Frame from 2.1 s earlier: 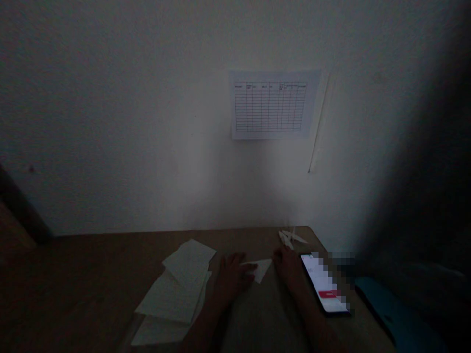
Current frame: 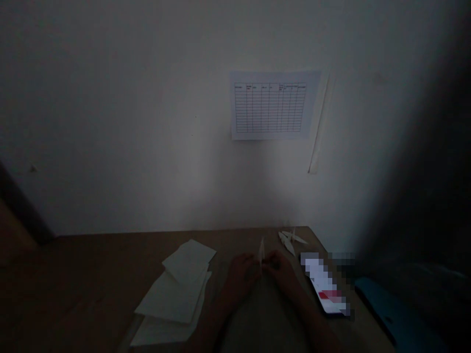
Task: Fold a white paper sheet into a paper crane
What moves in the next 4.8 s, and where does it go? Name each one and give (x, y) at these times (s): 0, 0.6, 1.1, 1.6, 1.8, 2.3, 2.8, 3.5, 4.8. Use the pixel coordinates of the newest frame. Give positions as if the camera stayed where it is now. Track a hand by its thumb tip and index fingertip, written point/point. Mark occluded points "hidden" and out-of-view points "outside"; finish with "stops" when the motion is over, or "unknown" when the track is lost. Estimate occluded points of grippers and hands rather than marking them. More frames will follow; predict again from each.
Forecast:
small folded white paper: (262, 258) (259, 259) (259, 261) (259, 264) (260, 267) (259, 274) stops
left hand: (257, 274)/(258, 262) (257, 275)/(258, 262) (257, 278)/(257, 260) (255, 279)/(254, 258) (252, 281)/(254, 255) (249, 283)/(256, 260) (254, 280)/(256, 269) (250, 278)/(255, 265) (254, 277)/(250, 276)
right hand: (264, 265)/(264, 261) (263, 265)/(257, 260) (262, 265)/(257, 261) (264, 265)/(259, 258) (267, 265)/(261, 256) (272, 269)/(263, 265) (274, 273)/(264, 274) (268, 271)/(262, 269) (266, 270)/(257, 264)

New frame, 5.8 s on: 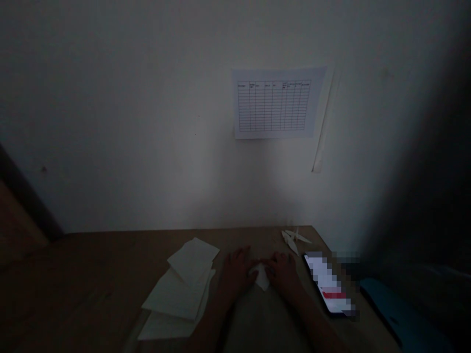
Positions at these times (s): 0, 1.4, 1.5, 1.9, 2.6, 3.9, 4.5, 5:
left hand: (255, 274)/(259, 260) (255, 275)/(258, 262) (253, 273)/(255, 266) (248, 274)/(249, 277) (253, 279)/(258, 265) (259, 291)/(259, 270) (259, 293)/(259, 269) (258, 289)/(260, 269)
right hand: (269, 269)/(261, 262) (267, 275)/(264, 262) (267, 275)/(264, 262) (268, 275)/(265, 263) (276, 271)/(266, 265) (278, 276)/(267, 266) (275, 274)/(268, 268) (275, 273)/(268, 267)

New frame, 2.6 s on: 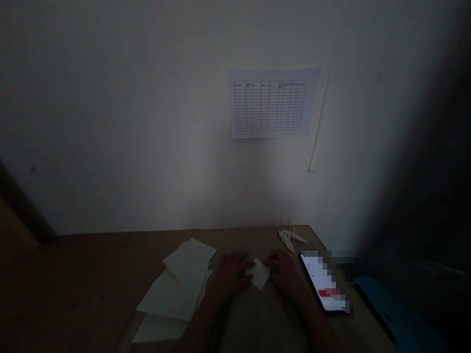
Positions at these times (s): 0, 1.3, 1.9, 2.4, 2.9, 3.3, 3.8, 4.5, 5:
left hand: (250, 279)/(255, 265) (256, 291)/(256, 270) (256, 293)/(256, 269) (255, 289)/(257, 269) (255, 288)/(258, 269) (255, 284)/(258, 269) (250, 292)/(257, 272) (252, 292)/(254, 266) (253, 286)/(251, 267)
right hand: (273, 271)/(263, 264) (275, 276)/(264, 266) (272, 274)/(265, 268) (272, 272)/(265, 267) (272, 278)/(263, 267) (267, 273)/(264, 273) (268, 269)/(265, 269) (262, 265)/(258, 265) (261, 266)/(258, 268)

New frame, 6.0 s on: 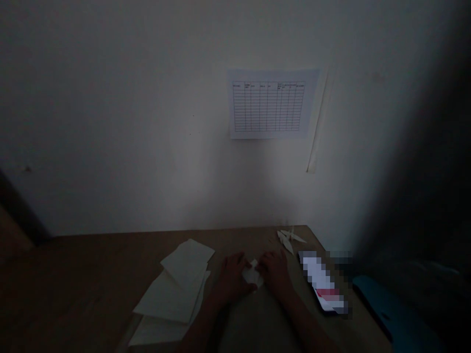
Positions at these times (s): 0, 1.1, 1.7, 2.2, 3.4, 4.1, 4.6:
left hand: (254, 292)/(250, 268) (253, 292)/(248, 264) (254, 292)/(251, 265) (254, 291)/(254, 269) (251, 284)/(255, 268) stops
right hand: (260, 265)/(258, 268) (262, 266)/(261, 267) (261, 266)/(260, 265) (261, 269)/(260, 267) (263, 265)/(261, 265) (260, 281)/(259, 266) (258, 293)/(258, 268)

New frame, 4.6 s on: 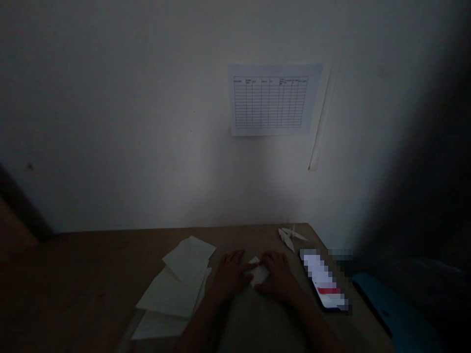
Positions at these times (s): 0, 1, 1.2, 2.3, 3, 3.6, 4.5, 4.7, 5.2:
left hand: (250, 279)/(255, 266) (252, 291)/(252, 261) (252, 291)/(253, 261) (257, 288)/(252, 261) (258, 283)/(253, 260) (240, 278)/(251, 264) (240, 272)/(249, 267) (243, 273)/(249, 271) (245, 264)/(249, 263)
right hand: (259, 289)/(259, 265) (261, 266)/(258, 266) (261, 266)/(259, 265) (260, 269)/(259, 263) (264, 260)/(259, 258) (262, 272)/(255, 261) (267, 276)/(253, 265) (267, 275)/(253, 267) (260, 276)/(258, 268)

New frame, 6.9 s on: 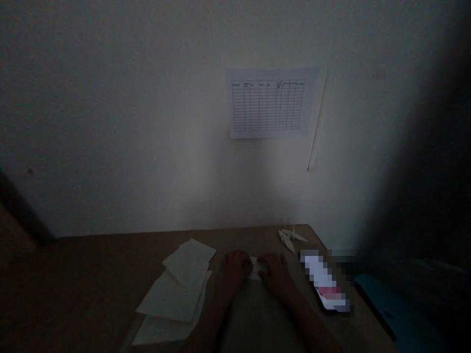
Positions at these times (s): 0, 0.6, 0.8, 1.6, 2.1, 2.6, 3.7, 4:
left hand: (249, 265)/(250, 263) (249, 264)/(250, 263) (248, 263)/(251, 261) (251, 269)/(252, 265) (247, 264)/(252, 263) (245, 270)/(251, 264) (251, 275)/(250, 264) (258, 284)/(251, 260)
right hand: (264, 273)/(257, 262) (263, 274)/(256, 266) (263, 273)/(257, 268) (264, 276)/(258, 265) (273, 281)/(258, 267) (274, 273)/(260, 264) (265, 269)/(258, 270) (264, 270)/(258, 269)

